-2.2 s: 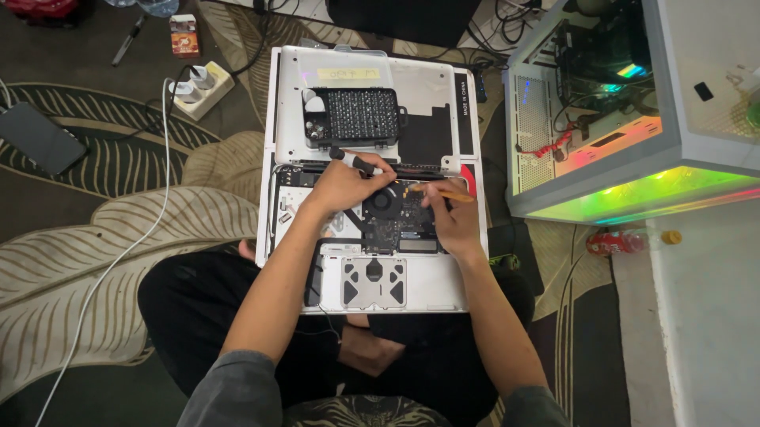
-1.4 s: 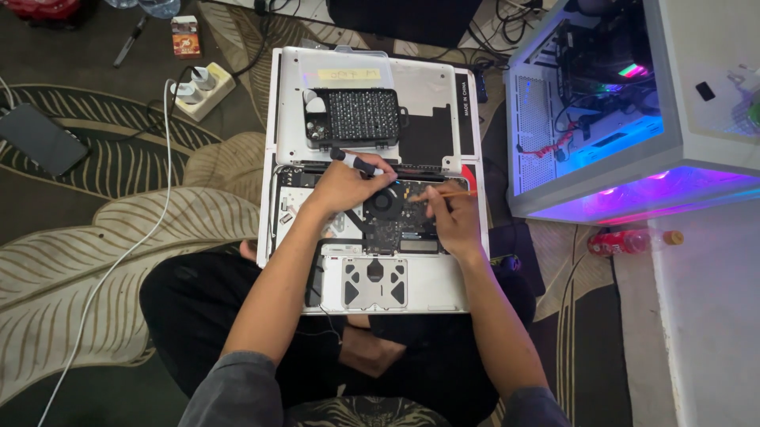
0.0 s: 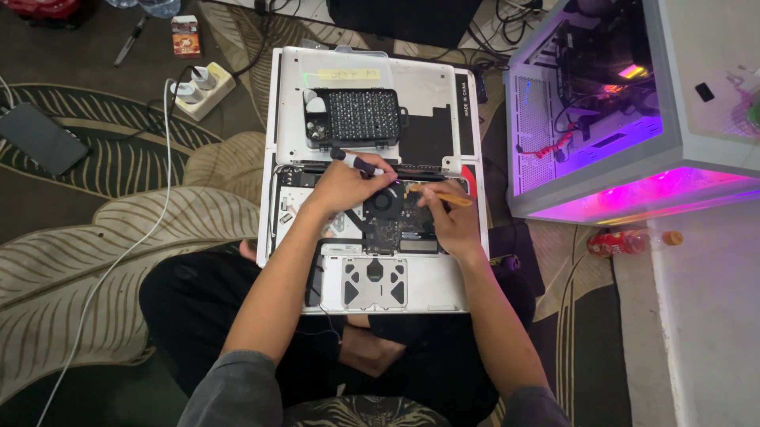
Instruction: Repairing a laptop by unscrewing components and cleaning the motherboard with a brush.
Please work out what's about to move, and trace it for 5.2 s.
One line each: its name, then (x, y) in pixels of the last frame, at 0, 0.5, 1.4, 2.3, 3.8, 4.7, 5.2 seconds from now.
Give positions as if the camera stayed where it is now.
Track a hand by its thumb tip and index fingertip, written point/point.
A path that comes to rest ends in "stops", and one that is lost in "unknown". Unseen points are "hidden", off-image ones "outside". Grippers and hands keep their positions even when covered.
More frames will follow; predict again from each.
right hand: (427, 190)/(420, 194) (428, 190)/(419, 196) (430, 190)/(419, 201) (429, 191)/(419, 204) (431, 193)/(423, 209) (426, 193)/(419, 200) (428, 192)/(417, 203)

